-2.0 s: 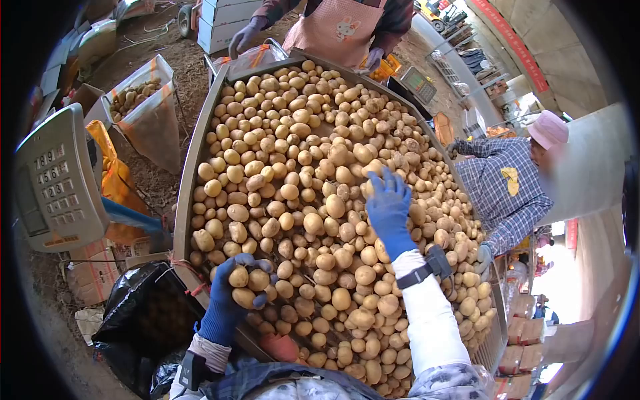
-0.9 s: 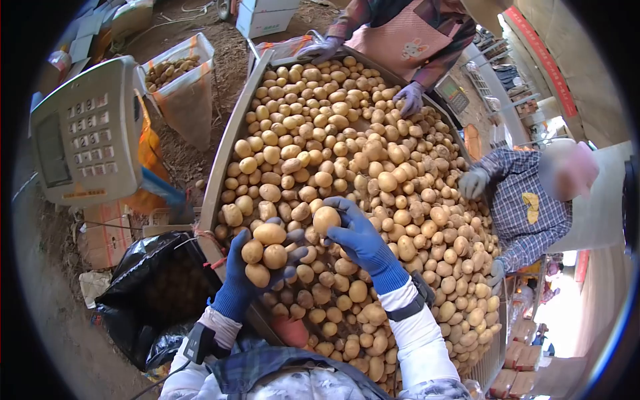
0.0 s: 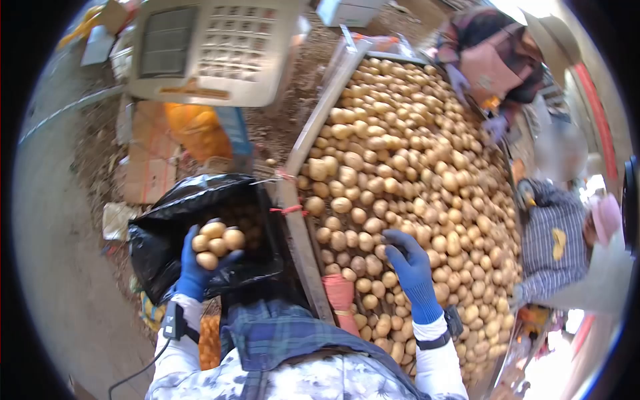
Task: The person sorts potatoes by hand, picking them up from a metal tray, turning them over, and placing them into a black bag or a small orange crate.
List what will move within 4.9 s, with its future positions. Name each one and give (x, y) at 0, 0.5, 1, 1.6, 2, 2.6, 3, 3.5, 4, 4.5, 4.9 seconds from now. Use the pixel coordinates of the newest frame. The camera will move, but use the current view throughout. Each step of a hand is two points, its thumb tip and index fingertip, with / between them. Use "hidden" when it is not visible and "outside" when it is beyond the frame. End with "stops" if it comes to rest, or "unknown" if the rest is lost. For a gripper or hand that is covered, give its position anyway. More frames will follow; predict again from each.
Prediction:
oval potato: hidden hidden (417, 225) (420, 229) (374, 256) (362, 240) (355, 243) (350, 239) (358, 248) (350, 243) (350, 243)
oval potato: hidden (401, 244) (401, 244) (401, 244) (401, 244) (391, 245) (375, 247) (367, 252) (369, 269) (362, 262) (363, 262)
round potato: hidden hidden hidden hidden hidden hidden hidden (445, 211) (377, 245) (368, 239) (369, 239)
left hand: (194, 226)/(218, 222) (202, 218)/(217, 217) (350, 226)/(369, 231) (364, 240)/(374, 244) (373, 245)/(385, 247) (359, 221)/(373, 233) (345, 213)/(376, 230) (337, 212)/(376, 232) (355, 217)/(387, 236) (347, 212)/(379, 228) (346, 213)/(378, 228)
right hand: (387, 248)/(387, 232) (425, 252)/(425, 243) (410, 230)/(414, 216) (414, 231)/(421, 222) (390, 259)/(394, 240) (390, 260)/(401, 234) (407, 237)/(409, 219) (448, 211)/(448, 205) (401, 242)/(396, 230) (438, 189)/(436, 186) (430, 217)/(427, 208)

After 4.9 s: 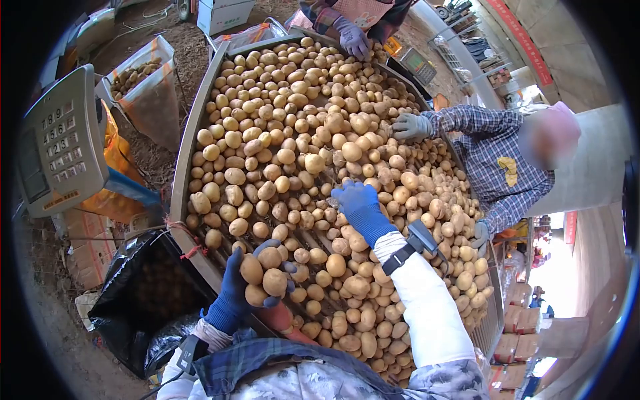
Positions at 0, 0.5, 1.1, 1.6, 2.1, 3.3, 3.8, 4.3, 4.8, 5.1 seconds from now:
small round potato: (256, 295) (255, 295) (255, 293) (252, 299) (177, 340) hidden hidden hidden hidden hidden
oval potato: (251, 269) (249, 269) (249, 266) (246, 272) (160, 320) hidden hidden hidden hidden hidden
oval potato: (275, 282) (274, 280) (274, 277) (271, 284) (179, 318) hidden hidden hidden hidden hidden
round potato: (269, 257) (266, 257) (265, 255) (265, 260) (165, 305) hidden hidden hidden hidden hidden
crumpled plastic scrap: (334, 198) (331, 194) (327, 187) (305, 213) (119, 224) hidden hidden hidden hidden hidden
small round potato: hidden hidden hidden hidden hidden hidden hidden (282, 265) (267, 294) (265, 299)
left hand: (233, 242)/(277, 241) (232, 243)/(275, 240) (230, 241)/(273, 237) (229, 248)/(273, 244) (138, 308)/(160, 290) (196, 279)/(226, 291) (208, 275)/(239, 281) (242, 262)/(270, 253) (262, 276)/(275, 280) (276, 294)/(285, 272)
right hand: (343, 199)/(337, 190) (338, 213)/(334, 208) (333, 184)/(324, 190) (305, 205)/(306, 209) (152, 218)/(132, 170) (324, 284)/(322, 275) (304, 276)/(306, 259) (298, 277)/(297, 249) (337, 271)/(331, 255) (306, 280)/(314, 250)

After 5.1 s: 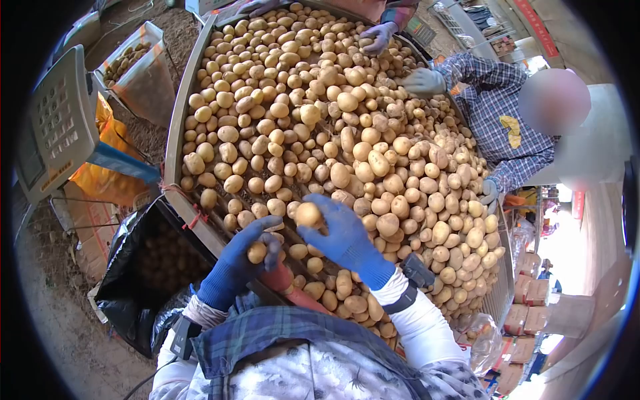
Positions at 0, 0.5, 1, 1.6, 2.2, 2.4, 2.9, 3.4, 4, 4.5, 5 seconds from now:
small round potato: (257, 252) (250, 242) (244, 239) (154, 284) hidden hidden hidden hidden hidden hidden hidden
oval potato: (309, 215) (260, 216) (268, 231) (160, 273) hidden hidden hidden hidden hidden hidden hidden
round potato: (340, 176) (334, 174) (242, 212) (141, 271) (110, 244) (77, 197) hidden hidden hidden hidden hidden
oblong yellow potato: hidden hidden hidden hidden hidden hidden hidden (378, 161) (270, 218) stops
left hand: (267, 244)/(279, 223) (240, 206)/(271, 207) (218, 206)/(265, 206) (127, 272)/(148, 261) (105, 248)/(111, 232) (73, 200)/(80, 186) (122, 203)/(139, 186) (236, 186)/(271, 190) (261, 195)/(275, 197) (260, 190)/(266, 202) (260, 190)/(268, 193)
right hand: (302, 231)/(310, 199) (327, 183)/(332, 161) (293, 218)/(293, 193) (285, 240)/(281, 223) (275, 248)/(271, 231) (274, 249)/(270, 233) (285, 244)/(282, 230) (371, 167)/(381, 151) (326, 180)/(333, 162) (338, 136)/(345, 115) (353, 86)/(357, 76)

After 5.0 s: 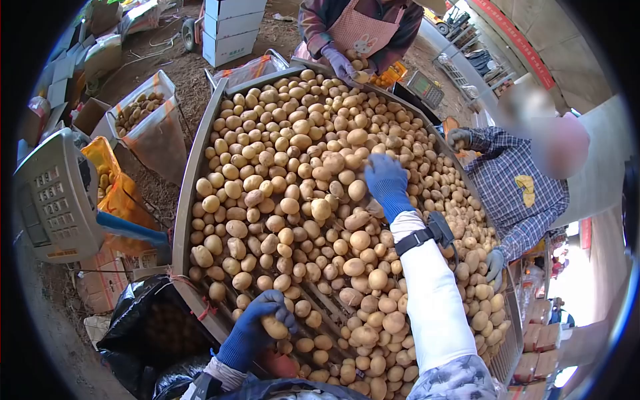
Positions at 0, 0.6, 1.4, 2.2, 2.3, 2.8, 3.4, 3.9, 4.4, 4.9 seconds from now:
large oval potato: hidden (306, 254) (275, 299) (285, 303) (281, 303) (287, 308) (286, 308) (290, 304) (299, 312) (294, 314)
round brown potato: hidden hidden hidden (430, 238) (428, 237) (389, 246) (338, 333) (333, 309) stops
long brown potato: hidden hidden hidden hidden hidden hidden (410, 246) (410, 246) (315, 295) (274, 312)
left hand: (270, 300)/(278, 302) (263, 291)/(284, 281) (251, 284)/(285, 292) (267, 296)/(283, 283) (265, 293)/(285, 287) (268, 297)/(283, 288) (268, 294)/(284, 288) (268, 297)/(287, 283) (266, 295)/(298, 293) (250, 297)/(285, 297)
right hand: (365, 175)/(369, 163) (301, 259)/(305, 235) (388, 258)/(383, 236) (440, 228)/(443, 215) (426, 238)/(432, 224) (380, 261)/(390, 228) (334, 340)/(325, 321) (414, 256)/(416, 244) (323, 312)/(318, 280) (362, 245)/(368, 230)

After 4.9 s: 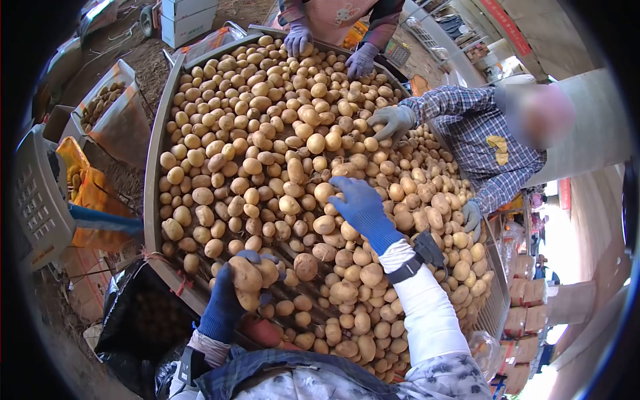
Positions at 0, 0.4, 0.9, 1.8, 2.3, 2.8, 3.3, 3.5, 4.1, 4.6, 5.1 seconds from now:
oblong yellow potato: (247, 298) (244, 301) (245, 312) (242, 301) (241, 300) (242, 299) (240, 298) (238, 298) (233, 297) (227, 292) (192, 330)
large oval potato: (265, 273) (263, 278) (266, 295) (258, 281) (258, 279) (258, 279) (256, 279) (254, 280) (250, 278) (242, 271) (195, 305)
long brown potato: (245, 273) (240, 277) (243, 288) (232, 273) (232, 272) (232, 272) (229, 270) (227, 269) (221, 268) (213, 263) (170, 303)
round yellow potato: (325, 193) (331, 184) (264, 266) (253, 254) (252, 253) (253, 253) (251, 252) (252, 254) (244, 251) (235, 245) (179, 280)
oval yellow potato: hidden hidden hidden (350, 230) (350, 230) (350, 230) (337, 225) (282, 267) (271, 261) (262, 252) (209, 283)
oval tan potato: hidden hidden hidden hidden hidden hidden hidden hidden (318, 252) (297, 262) (221, 314)
left hand: (219, 260)/(255, 257) (220, 259)/(255, 264) (227, 256)/(264, 257) (214, 251)/(259, 243) (212, 251)/(256, 242) (215, 250)/(260, 245) (214, 248)/(260, 241) (214, 248)/(258, 241) (209, 248)/(254, 239) (204, 252)/(235, 239) (149, 291)/(184, 268)
right hand: (328, 197)/(333, 182) (329, 192)/(324, 173) (288, 278)/(275, 247) (392, 182)/(397, 166) (348, 291)/(354, 261) (363, 248)/(370, 232) (337, 233)/(340, 214) (294, 277)/(293, 249) (315, 262)/(326, 249) (307, 271)/(294, 256) (238, 331)/(224, 295)

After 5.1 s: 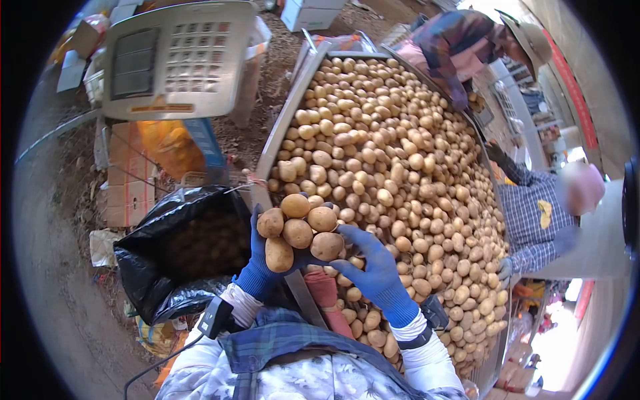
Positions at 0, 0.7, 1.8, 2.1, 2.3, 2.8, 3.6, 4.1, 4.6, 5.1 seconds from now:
oblong yellow potato: (279, 254) (144, 183) hidden hidden hidden hidden hidden hidden hidden hidden
large oval potato: (297, 233) (143, 159) hidden hidden hidden hidden hidden hidden hidden hidden
long brown potato: (270, 223) (127, 169) hidden hidden hidden hidden hidden hidden hidden hidden
round yellow potato: (295, 206) (131, 148) hidden hidden hidden hidden hidden hidden hidden hidden
oval yellow potato: (322, 219) (148, 139) hidden hidden hidden hidden hidden hidden hidden hidden
oval tan potato: (326, 246) (161, 147) hidden hidden hidden hidden hidden hidden hidden hidden
oval potato: hidden hidden hidden hidden hidden hidden (350, 240) (336, 245) (335, 249) hidden
oval tan potato: hidden hidden hidden hidden hidden hidden hidden (372, 239) (385, 247) (342, 250)
left hand: (255, 203)/(306, 198) (114, 171)/(135, 143) (146, 120)/(148, 122) (150, 130)/(147, 130) (163, 135)/(161, 131) (260, 230)/(267, 233) (296, 233)/(305, 234) (338, 240)/(342, 230) (340, 243)/(346, 239) (338, 239)/(348, 236)
right hand: (335, 265)/(343, 229) (261, 252)/(256, 235) (269, 245)/(265, 235) (263, 248)/(259, 235) (265, 246)/(263, 233) (385, 234)/(387, 235) (354, 240)/(349, 236) (342, 251)/(340, 239) (376, 251)/(384, 233) (345, 263)/(354, 233)

